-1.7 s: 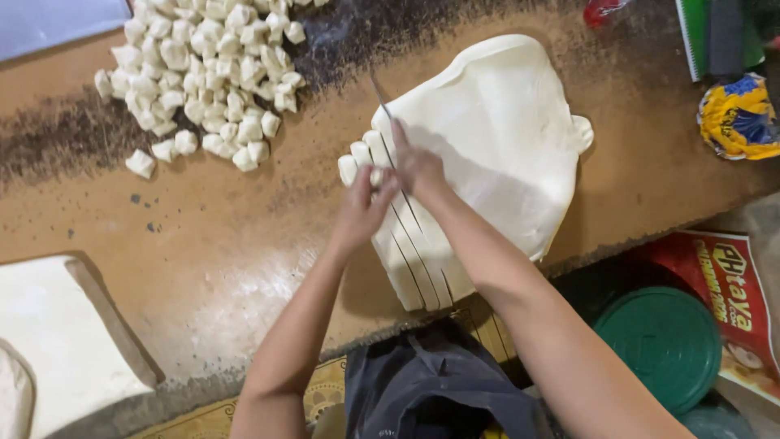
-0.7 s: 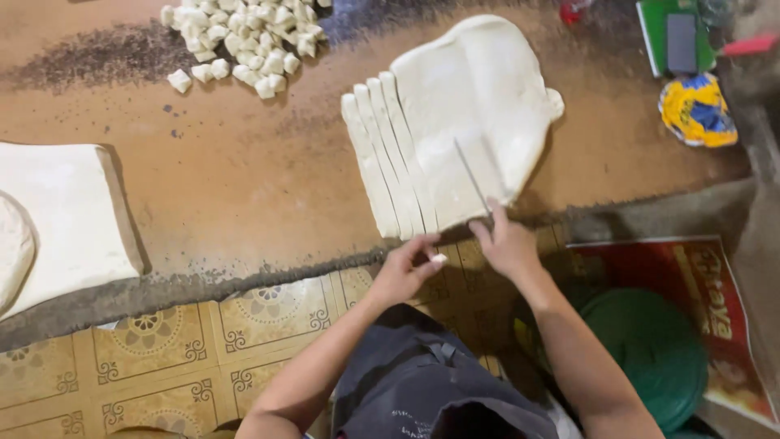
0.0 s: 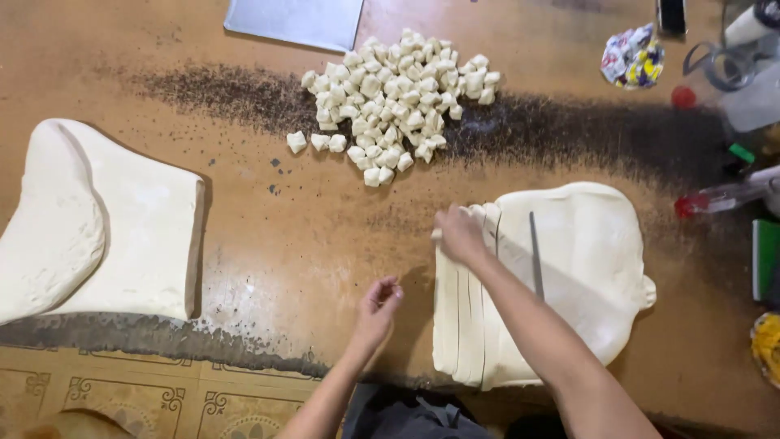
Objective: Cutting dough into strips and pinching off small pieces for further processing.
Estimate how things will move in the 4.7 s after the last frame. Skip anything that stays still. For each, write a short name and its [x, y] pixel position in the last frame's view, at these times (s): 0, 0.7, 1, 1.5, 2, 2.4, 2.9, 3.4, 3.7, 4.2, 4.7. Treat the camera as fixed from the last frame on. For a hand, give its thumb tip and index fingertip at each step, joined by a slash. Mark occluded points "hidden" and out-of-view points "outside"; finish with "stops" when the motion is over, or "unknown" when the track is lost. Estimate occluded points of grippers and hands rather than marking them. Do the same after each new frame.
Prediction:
dough strip: [446, 299] [404, 333] [354, 369] [290, 345] [305, 324] [315, 320] [318, 324] [293, 318] [297, 315] [308, 318] [300, 315]
left hand: [402, 295]/[398, 279] [353, 356]/[342, 327] [454, 382]/[452, 346] [387, 323]/[373, 318] [374, 318]/[372, 286] [408, 324]/[400, 329] [396, 308]/[398, 304] [368, 293]/[374, 267] [376, 315]/[385, 311] [396, 321]/[394, 325] [376, 296]/[377, 296]
right hand: [445, 239]/[445, 227] [477, 359]/[502, 356] [442, 399]/[450, 395] [371, 338]/[366, 324] [386, 300]/[386, 265] [391, 291]/[409, 288] [388, 306]/[396, 297] [355, 297]/[356, 294] [379, 286]/[392, 268] [386, 278]/[401, 278] [358, 292]/[368, 283]

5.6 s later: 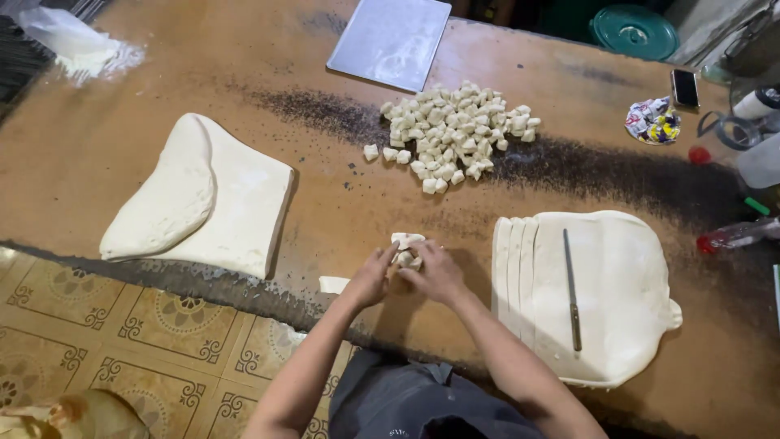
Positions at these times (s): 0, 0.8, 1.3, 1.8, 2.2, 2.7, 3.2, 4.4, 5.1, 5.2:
dough strip: [338, 285] [389, 305] [410, 282] [417, 280] [432, 281] [431, 266] [426, 272] [435, 256] [433, 275] [437, 298]
left hand: [382, 278]/[398, 244] [419, 276]/[432, 251] [406, 298]/[432, 247] [426, 289]/[428, 260] [433, 295]/[431, 296] [435, 274]/[445, 258] [411, 286]/[437, 244] [436, 266]/[446, 252] [435, 290]/[431, 288] [444, 307]/[448, 304]
right hand: [401, 272]/[407, 249] [418, 270]/[419, 265] [411, 289]/[419, 282] [431, 281]/[442, 253] [434, 260]/[448, 267] [419, 268]/[424, 255] [422, 272]/[423, 260] [425, 261]/[433, 249] [427, 260]/[437, 265] [437, 268]/[452, 273]

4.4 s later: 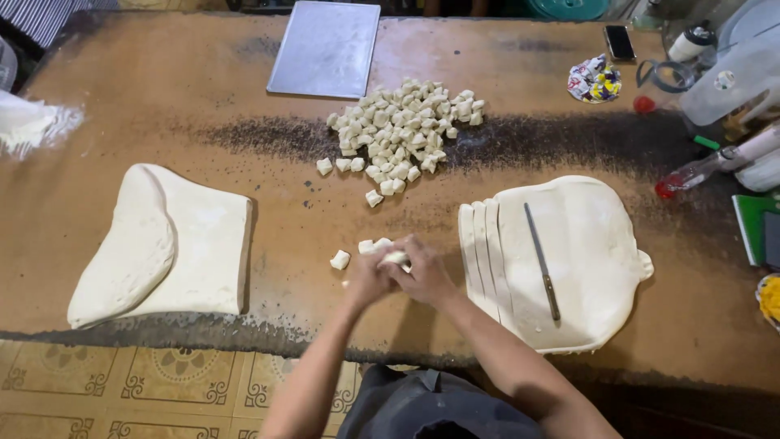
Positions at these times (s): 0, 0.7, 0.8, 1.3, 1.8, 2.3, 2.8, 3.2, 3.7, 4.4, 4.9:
dough strip: [395, 259] [403, 275] [409, 297] [407, 272] [415, 279] [400, 277] hidden hidden hidden hidden hidden
dough strip: [469, 267] [469, 267] [469, 267] [469, 267] [469, 267] [469, 267] [469, 267] [469, 267] [474, 280] [500, 279] [359, 274]
handful of dough pieces: [378, 248] [378, 248] [378, 248] [378, 248] [378, 248] [378, 248] [378, 248] [368, 173] hidden hidden hidden
left hand: [398, 267]/[405, 252] [408, 290]/[405, 288] [417, 305]/[421, 302] [414, 285]/[412, 290] [410, 286]/[417, 274] [392, 296]/[405, 246] [358, 272]/[344, 252] [374, 205]/[359, 165] [422, 318]/[422, 302] [430, 301]/[441, 293] [427, 296]/[430, 276]
right hand: [384, 266]/[391, 252] [392, 262]/[405, 265] [407, 267]/[423, 269] [405, 266]/[412, 263] [410, 281]/[412, 277] [397, 281]/[401, 278] [409, 276]/[420, 237] [378, 184]/[382, 146] [452, 213]/[466, 203] [581, 245]/[600, 228] [391, 255]/[400, 273]

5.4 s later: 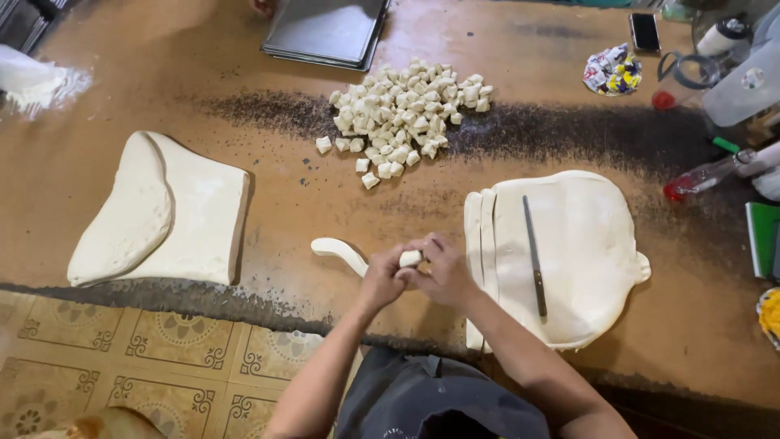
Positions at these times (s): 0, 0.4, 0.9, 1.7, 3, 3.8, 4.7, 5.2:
dough strip: [349, 256] [351, 258] [350, 258] [349, 259] [337, 246] [339, 250] [379, 267] [394, 265]
left hand: [417, 269]/[420, 253] [389, 280]/[400, 245] [408, 281]/[418, 276] [395, 284]/[411, 233] [391, 253]/[396, 230] [389, 270]/[390, 273] [375, 263]/[385, 221] [402, 275]/[402, 274]
right hand: [399, 268]/[407, 247] [398, 267]/[405, 235] [414, 267]/[432, 245] [393, 281]/[409, 274] [380, 247]/[381, 241] [389, 231]/[404, 234] [375, 257]/[380, 242] [409, 261]/[418, 233]

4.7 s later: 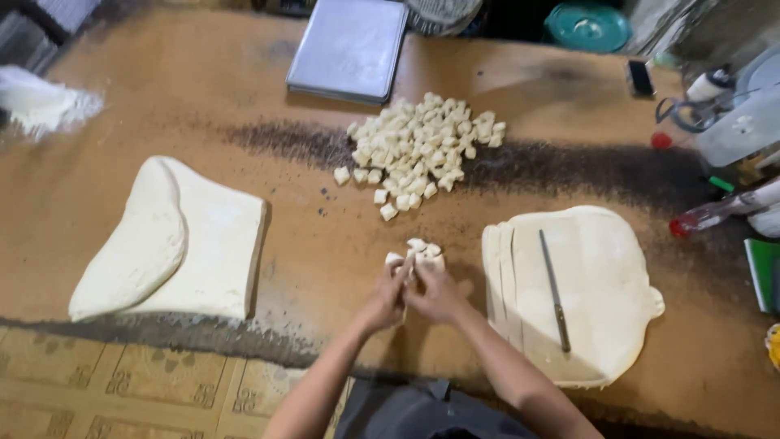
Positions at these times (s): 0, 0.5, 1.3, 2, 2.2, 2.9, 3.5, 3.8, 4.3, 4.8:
dough strip: [405, 301] [421, 299] [412, 287] [423, 284] [442, 296] [459, 321] [435, 307] hidden hidden hidden
dough strip: [494, 285] [494, 285] [494, 285] [494, 285] [494, 285] [494, 285] [494, 285] [494, 285] [494, 285] [462, 283]
handful of dough pieces: [417, 254] [417, 254] [417, 254] [417, 254] [417, 254] [417, 254] [417, 254] [425, 267] [483, 134] [483, 134]
left hand: [403, 298]/[414, 256] [429, 310]/[429, 309] [405, 296]/[427, 249] [416, 292]/[427, 264] [443, 304]/[439, 315] [470, 324]/[467, 327] [445, 310]/[457, 309] [404, 288]/[400, 252] [468, 226]/[455, 219] [484, 321]/[458, 280]
right hand: [403, 292]/[408, 277] [434, 295]/[440, 266] [399, 291]/[410, 290] [419, 287]/[420, 277] [439, 276]/[449, 282] [454, 286]/[464, 281] [440, 277]/[453, 277] [417, 299]/[449, 254] [444, 225]/[435, 214] [464, 279]/[473, 274]

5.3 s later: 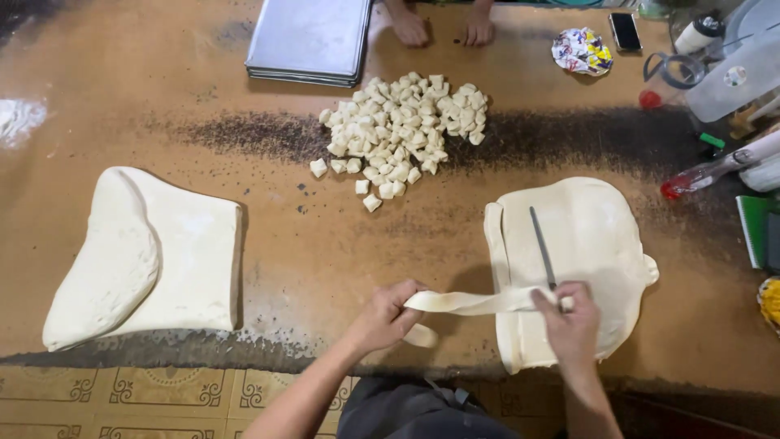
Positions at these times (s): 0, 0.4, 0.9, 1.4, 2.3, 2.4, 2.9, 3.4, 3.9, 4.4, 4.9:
dough strip: [469, 304] [345, 298] [331, 296] [336, 290] [338, 291] [337, 290] [327, 291] [318, 285] [312, 289] [317, 286] [336, 289]
left hand: [418, 305]/[435, 301] [443, 329]/[443, 322] [423, 283]/[416, 267] [406, 299]/[416, 262] [405, 287]/[411, 281] [432, 300]/[409, 315] [401, 289]/[412, 287] [393, 275]/[398, 277] [376, 291]/[379, 248] [372, 294]/[376, 257] [409, 301]/[414, 298]
right hand: [535, 293]/[548, 299] [430, 302]/[434, 321] [421, 280]/[419, 267] [424, 280]/[432, 247] [416, 275]/[426, 267] [431, 257]/[442, 277] [401, 273]/[414, 265] [380, 273]/[380, 265] [362, 291]/[369, 286] [379, 287]/[389, 255] [408, 277]/[422, 252]

